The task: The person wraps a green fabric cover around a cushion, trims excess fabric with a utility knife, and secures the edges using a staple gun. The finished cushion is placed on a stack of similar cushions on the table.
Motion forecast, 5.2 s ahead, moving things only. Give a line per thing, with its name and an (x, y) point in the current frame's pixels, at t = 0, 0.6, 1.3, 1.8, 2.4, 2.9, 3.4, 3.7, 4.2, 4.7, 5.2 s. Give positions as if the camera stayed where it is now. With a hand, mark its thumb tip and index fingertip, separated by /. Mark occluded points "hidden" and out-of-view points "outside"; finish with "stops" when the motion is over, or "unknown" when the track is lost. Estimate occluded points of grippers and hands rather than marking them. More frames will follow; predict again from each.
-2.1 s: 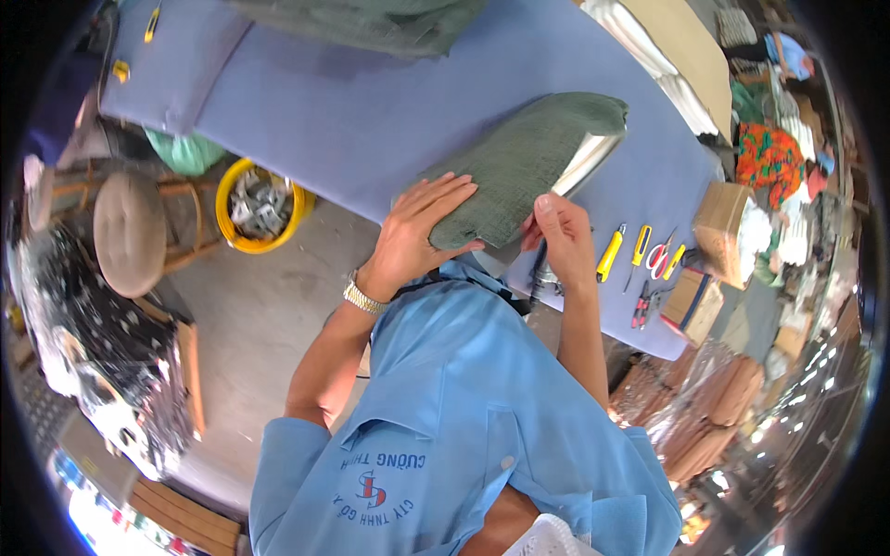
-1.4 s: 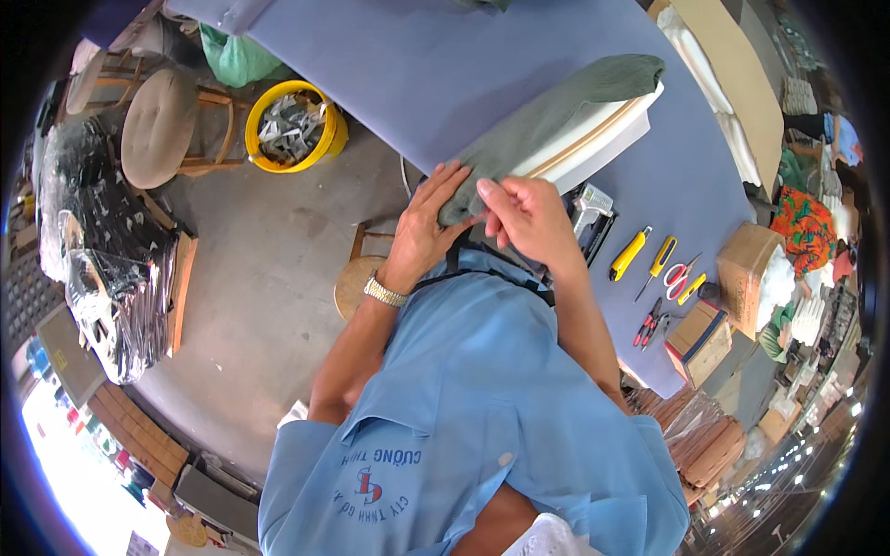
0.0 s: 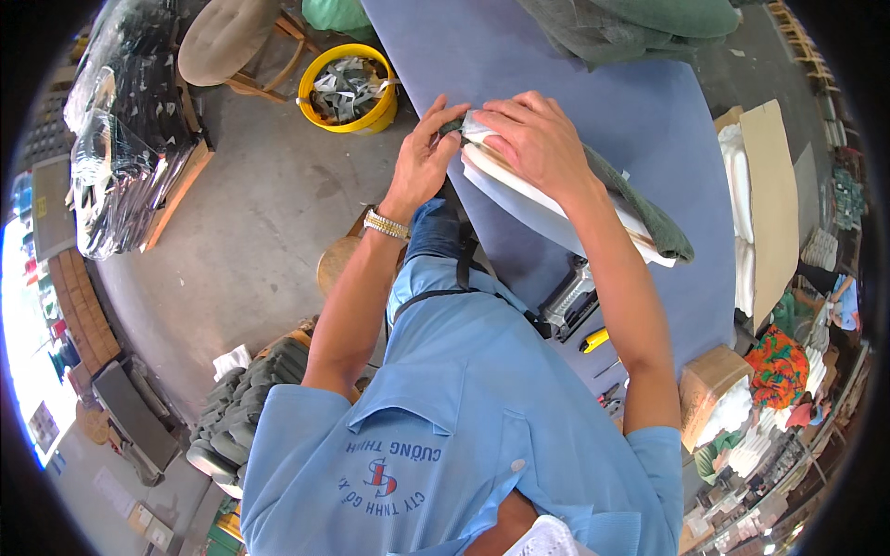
cushion with loose green fabric cover: (573, 195) (573, 202) (578, 171) (585, 171) (586, 175) (586, 170) (587, 162) (588, 165) (590, 176) stops
yellow utility knife: (595, 339) (595, 339) (595, 339) (607, 330) (597, 252) (523, 186) (513, 173) (506, 175) (503, 178) (522, 179) (560, 196)
left hand: (455, 138)/(464, 110) (454, 138)/(464, 106) (437, 150)/(431, 126) (476, 158)/(464, 123) (502, 144)/(487, 129) (504, 137)/(501, 137) (500, 132)/(499, 136) (499, 138)/(498, 140) (493, 148)/(495, 145) (499, 141)/(495, 140) (505, 150)/(493, 139)
right hand: (492, 138)/(480, 112) (481, 127)/(477, 116) (585, 219)/(594, 206) (607, 323)/(610, 328) (590, 259)/(596, 231) (529, 192)/(529, 166) (519, 182)/(518, 159) (515, 189)/(517, 168) (513, 196)/(519, 179) (528, 197)/(534, 179) (557, 211)/(562, 187)

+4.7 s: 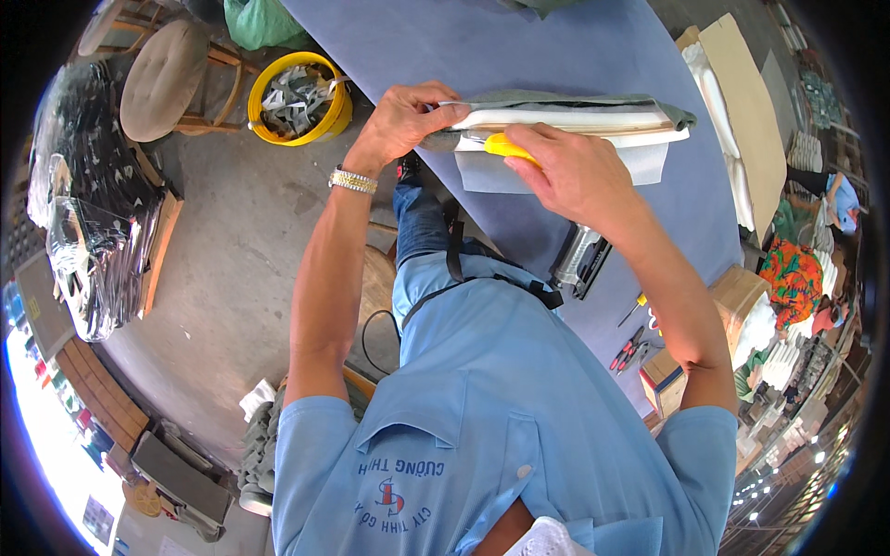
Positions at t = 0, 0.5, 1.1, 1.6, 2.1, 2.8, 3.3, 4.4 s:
yellow utility knife: (503, 145) (554, 155) (506, 151) (506, 152) (519, 159) (513, 148) (521, 125) (509, 137)
left hand: (466, 110)/(461, 111) (475, 118)/(459, 109) (467, 112)/(452, 117) (472, 108)/(456, 120) (472, 110)/(447, 129) (462, 87)/(452, 122) (458, 114)/(442, 107) (464, 105)/(440, 126)
right hand: (512, 161)/(514, 141) (546, 169)/(546, 143) (503, 162)/(510, 140) (510, 163)/(507, 137) (524, 171)/(514, 137) (516, 158)/(506, 127) (520, 126)/(510, 101) (521, 141)/(504, 108)

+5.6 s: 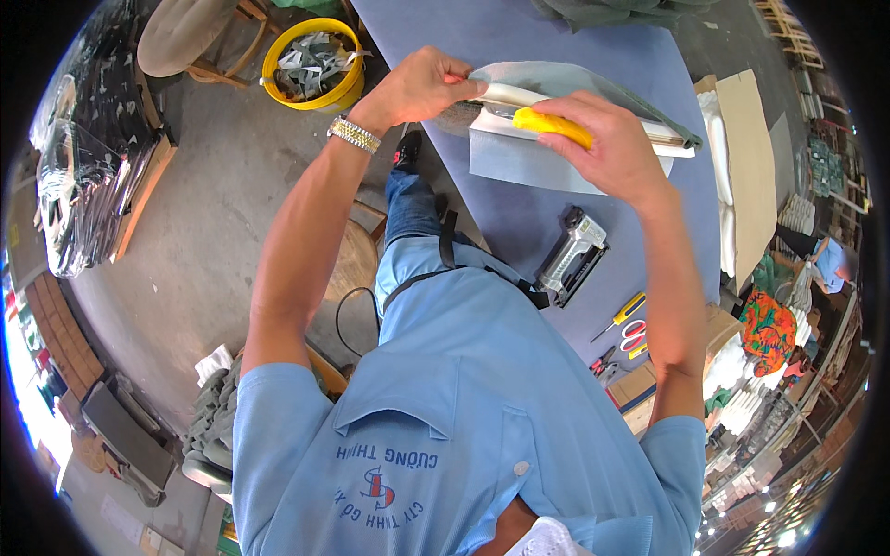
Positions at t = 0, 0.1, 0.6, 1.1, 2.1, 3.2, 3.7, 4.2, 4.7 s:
cushion with loose green fabric cover: (573, 122) (572, 122) (579, 116) (583, 117) (584, 117) (578, 124) (556, 118) (569, 125) (581, 101)
yellow utility knife: (545, 124) (535, 125) (519, 125) (514, 127) (530, 130) (603, 301) stops
left hand: (489, 88)/(463, 100) (489, 89)/(468, 98) (486, 90)/(467, 100) (490, 90)/(462, 107) (480, 90)/(463, 99) (486, 87)/(486, 63) (484, 91)/(480, 66) (484, 100)/(482, 75) (510, 56)/(508, 38)
right hand: (545, 137)/(538, 108) (535, 141)/(530, 111) (520, 141)/(514, 114) (515, 141)/(511, 121) (528, 147)/(522, 120) (516, 82)/(489, 57) (503, 76)/(493, 70) (494, 75)/(492, 70) (534, 44)/(517, 33)

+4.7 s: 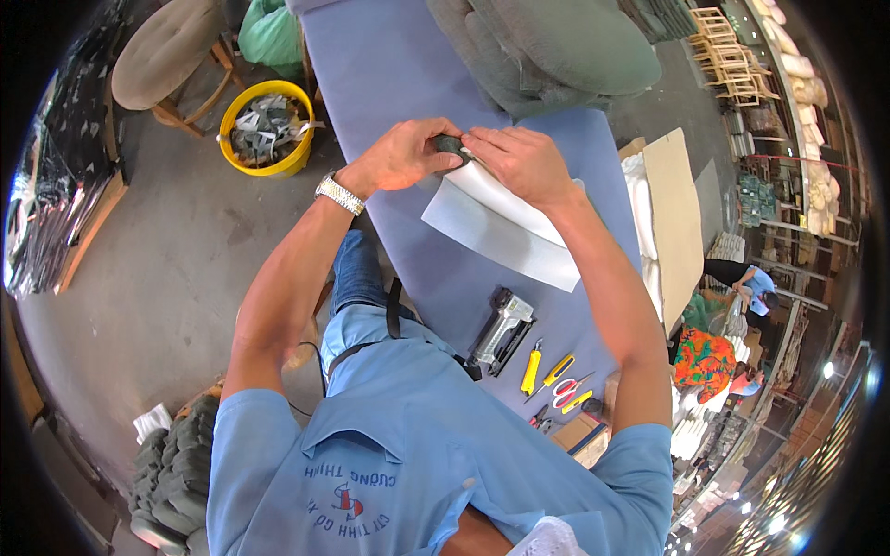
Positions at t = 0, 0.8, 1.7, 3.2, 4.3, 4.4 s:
cushion with loose green fabric cover: (517, 206) (546, 189) (489, 218) (443, 240) (462, 289) (462, 290)
left hand: (459, 163)/(458, 141) (509, 137)/(522, 125) (436, 136)/(450, 112) (380, 184)/(383, 173) (385, 178)/(389, 167) (384, 177)/(389, 166)
right hand: (482, 153)/(468, 141) (540, 256)/(547, 251) (530, 373)/(557, 363) (405, 200)/(401, 173) (393, 194)/(401, 184) (392, 195)/(401, 185)

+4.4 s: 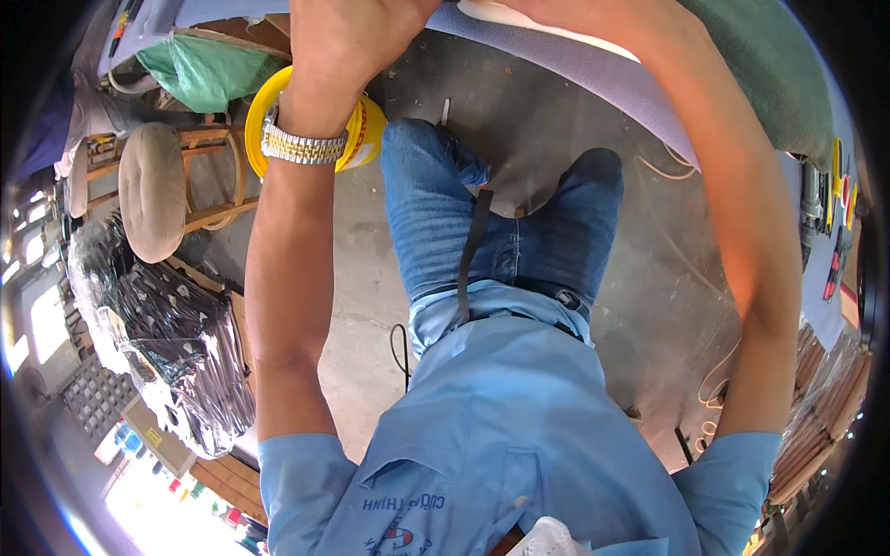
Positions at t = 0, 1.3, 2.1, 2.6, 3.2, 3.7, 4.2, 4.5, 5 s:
cushion with loose green fabric cover: (737, 63) (648, 3) (754, 25) hidden hidden hidden hidden hidden hidden
left hand: outside (433, 4)/outside (636, 36)/outside outside outside outside (532, 27)/outside (526, 23)/outside outside

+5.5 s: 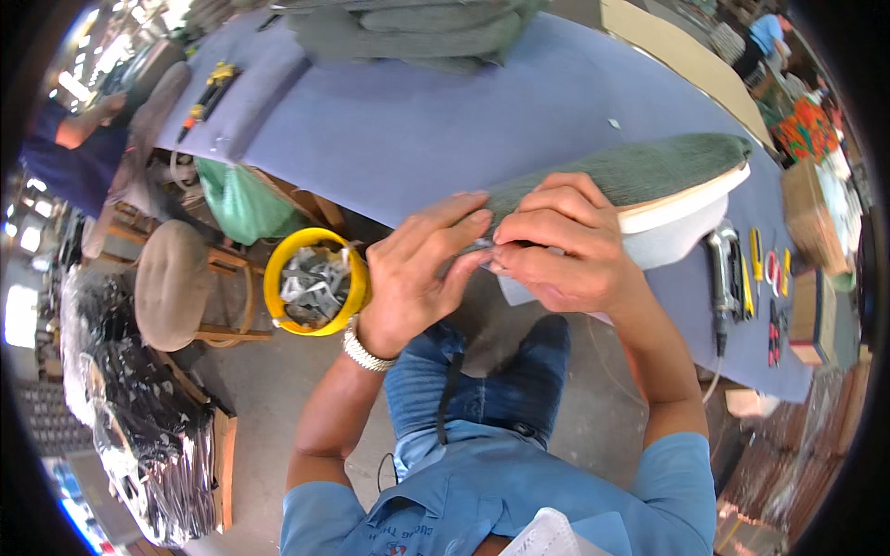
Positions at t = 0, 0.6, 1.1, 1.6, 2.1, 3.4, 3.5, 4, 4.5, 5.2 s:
cushion with loose green fabric cover: (612, 197) (606, 225) (616, 198) (613, 177) (606, 171) (617, 199) (612, 189) (631, 171) (610, 156) (598, 164)
left hand: (487, 252)/(481, 215) (496, 296)/(499, 246) (487, 247)/(489, 198) (493, 221)/(479, 170) (495, 213)/(485, 167) (508, 236)/(505, 166) (501, 232)/(493, 165) (491, 189)/(472, 144) (411, 271)/(385, 227) (459, 294)/(429, 243)
right hand: (499, 262)/(506, 255) (507, 309)/(523, 307) (507, 238)/(496, 227) (503, 192)/(489, 172) (516, 209)/(497, 190) (543, 225)/(520, 216) (550, 217)/(531, 201) (750, 153)/(749, 137) (788, 96)/(725, 43) unknown

